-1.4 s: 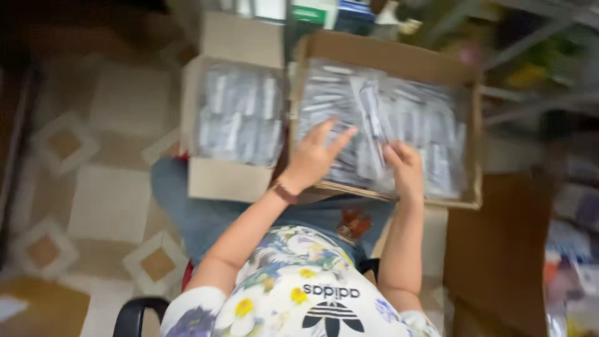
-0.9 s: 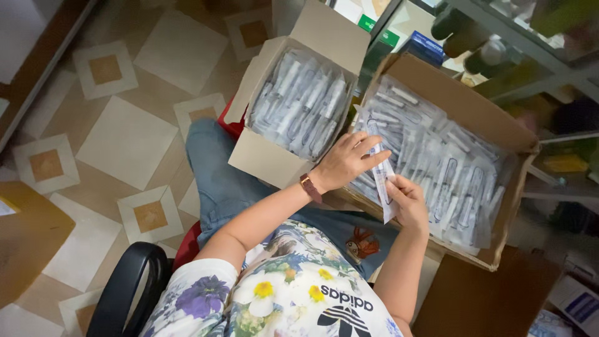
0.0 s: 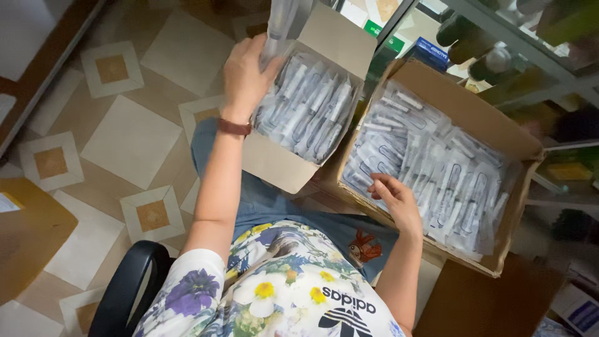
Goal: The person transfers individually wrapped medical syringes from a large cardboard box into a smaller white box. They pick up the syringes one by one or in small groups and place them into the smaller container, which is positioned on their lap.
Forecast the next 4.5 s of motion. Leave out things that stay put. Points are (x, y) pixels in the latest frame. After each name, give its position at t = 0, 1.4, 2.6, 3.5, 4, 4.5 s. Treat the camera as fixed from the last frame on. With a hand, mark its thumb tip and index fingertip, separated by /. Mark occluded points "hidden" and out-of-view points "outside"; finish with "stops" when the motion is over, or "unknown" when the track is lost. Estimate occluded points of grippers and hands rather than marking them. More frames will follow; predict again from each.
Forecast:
wrapped syringe: (283, 23) (277, 91) (280, 79) hidden hidden hidden
left hand: (279, 57)/(269, 35) (273, 110)/(278, 110) (271, 94)/(276, 86) (277, 80)/(281, 68) (293, 78)/(295, 68) (397, 178)/(406, 173)
right hand: (378, 182)/(372, 176) (375, 184)/(371, 177) (373, 185)/(369, 178) (371, 183)/(368, 176) (372, 182)/(370, 174) (419, 189)/(421, 179)

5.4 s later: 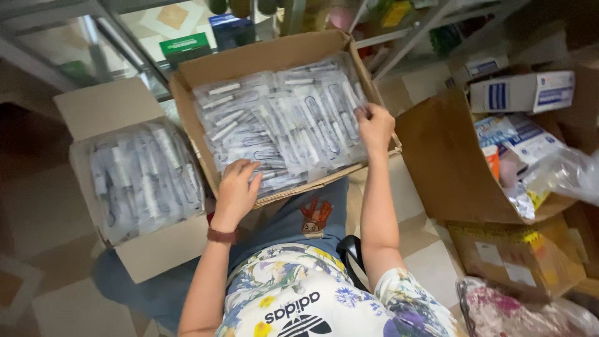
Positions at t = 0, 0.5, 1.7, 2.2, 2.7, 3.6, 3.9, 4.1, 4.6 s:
wrapped syringe: (354, 101) (258, 160) (107, 177) (114, 185) (108, 180) (117, 191) stops
wrapped syringe: hidden (356, 103) (356, 103) (356, 103) (356, 103) (356, 103) (356, 103) (357, 98) (304, 86)
left hand: (259, 175)/(257, 163) (234, 174)/(243, 154) (117, 195)/(91, 189) (104, 198)/(99, 194) (120, 197)/(103, 186) (263, 173)/(260, 159) stops
right hand: (358, 112)/(365, 109) (280, 151)/(280, 151) (260, 163)/(257, 167) (261, 165)/(258, 167) (260, 166)/(257, 168) (341, 119)/(349, 107) (346, 115)/(353, 112) (350, 112)/(356, 112) (360, 120)/(352, 115)

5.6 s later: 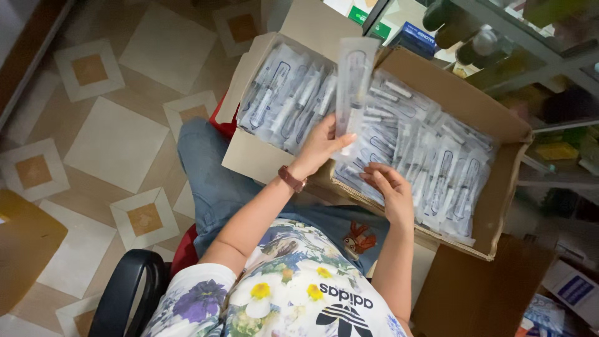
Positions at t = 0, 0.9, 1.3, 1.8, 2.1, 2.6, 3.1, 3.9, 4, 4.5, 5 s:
wrapped syringe: (354, 95) (287, 103) (284, 86) stops
wrapped syringe: hidden hidden hidden hidden hidden hidden (449, 176) (449, 176) (452, 178) (414, 197) (349, 87)
left hand: (354, 137)/(354, 117) (282, 85)/(291, 74) (276, 106)/(284, 93) (276, 110)/(290, 87) (336, 116)/(341, 102) (376, 167)/(383, 159) (377, 170)/(384, 162) (376, 167)/(382, 161) (376, 167)/(382, 161) (392, 174)/(416, 167) (328, 115)/(326, 79)
right hand: (377, 173)/(371, 166) (375, 174)/(369, 167) (375, 174)/(369, 167) (377, 172)/(371, 165) (372, 171)/(368, 164) (429, 172)/(438, 167) (408, 187)/(429, 185) (421, 186)/(430, 187) (426, 189)/(431, 191) (420, 190)/(423, 194) (390, 168)/(386, 166)

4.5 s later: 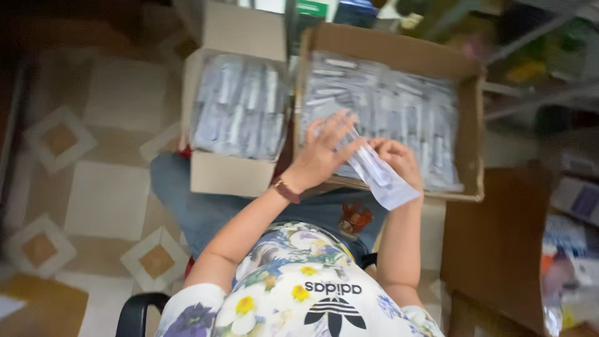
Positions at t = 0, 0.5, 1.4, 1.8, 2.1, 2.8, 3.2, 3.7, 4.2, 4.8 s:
wrapped syringe: (373, 168) (277, 83) (231, 94) (232, 94) (236, 103) stops
wrapped syringe: hidden hidden hidden hidden hidden hidden (379, 133) (392, 138) (381, 141) (383, 170)
left hand: (346, 152)/(364, 139) (269, 115)/(251, 81) (227, 124)/(233, 104) (230, 115)/(228, 99) (227, 111)/(228, 99) (240, 98)/(242, 77) (322, 130)/(329, 113) (341, 162)/(346, 147) (346, 157)/(356, 134) (343, 169)/(341, 156)
right hand: (380, 159)/(385, 162) (350, 146)/(347, 146) (337, 153)/(337, 149) (336, 154)/(336, 151) (335, 155)/(334, 151) (335, 155)/(334, 149) (370, 146)/(374, 138) (381, 152)/(389, 149) (397, 151)/(396, 153) (400, 157)/(396, 160)

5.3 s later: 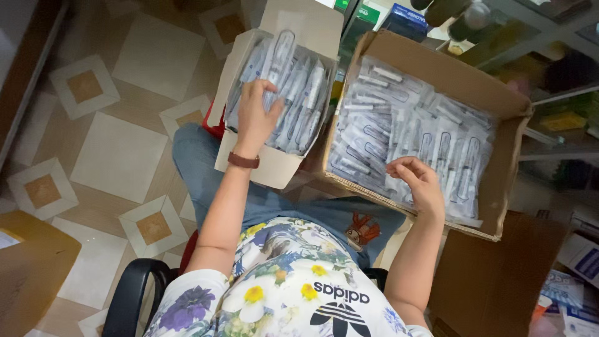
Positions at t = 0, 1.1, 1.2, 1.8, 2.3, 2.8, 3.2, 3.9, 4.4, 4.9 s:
wrapped syringe: (275, 70) (276, 91) (277, 90) (277, 92) (277, 92) (277, 92) (277, 92) hidden hidden hidden
wrapped syringe: hidden hidden hidden (410, 148) (406, 150) (406, 150) (387, 169) (275, 60) (300, 79) (292, 77)
left hand: (281, 100)/(271, 88) (273, 124)/(279, 104) (276, 127)/(279, 105) (345, 137)/(349, 129) (369, 166)/(374, 159) (369, 167)/(380, 149) (366, 156)/(385, 137) (283, 89)/(273, 76) (296, 105)/(287, 99) (293, 105)/(281, 92)
right hand: (398, 167)/(394, 164) (388, 169)/(384, 165) (388, 171)/(384, 166) (405, 165)/(407, 161) (384, 169)/(400, 168) (414, 167)/(410, 163) (410, 185)/(404, 184) (377, 166)/(374, 162) (374, 167)/(372, 164) (372, 169)/(370, 164)

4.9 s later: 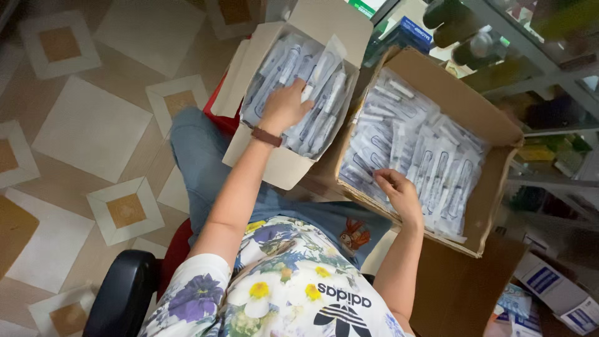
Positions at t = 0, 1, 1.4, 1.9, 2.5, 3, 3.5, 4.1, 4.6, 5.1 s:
wrapped syringe: (318, 75) (316, 89) (313, 92) (311, 89) (306, 94) stops
wrapped syringe: (398, 148) (398, 148) (398, 148) (398, 148) (398, 148) (398, 148) (398, 148) (412, 152) (397, 121) (386, 118)
left hand: (311, 103)/(301, 88) (307, 118)/(302, 99) (311, 126)/(306, 105) (302, 123)/(308, 105) (311, 110)/(317, 99) (320, 98)/(326, 91) (379, 169)/(388, 164) (380, 168)/(385, 158) (378, 165)/(378, 142) (371, 152)/(370, 127)
right hand: (379, 178)/(377, 173) (375, 180)/(374, 173) (374, 180)/(373, 174) (374, 181)/(373, 174) (376, 181)/(376, 172) (378, 180)/(379, 172) (402, 168)/(411, 153) (405, 162)/(424, 142) (378, 164)/(394, 147) (376, 168)/(391, 148)

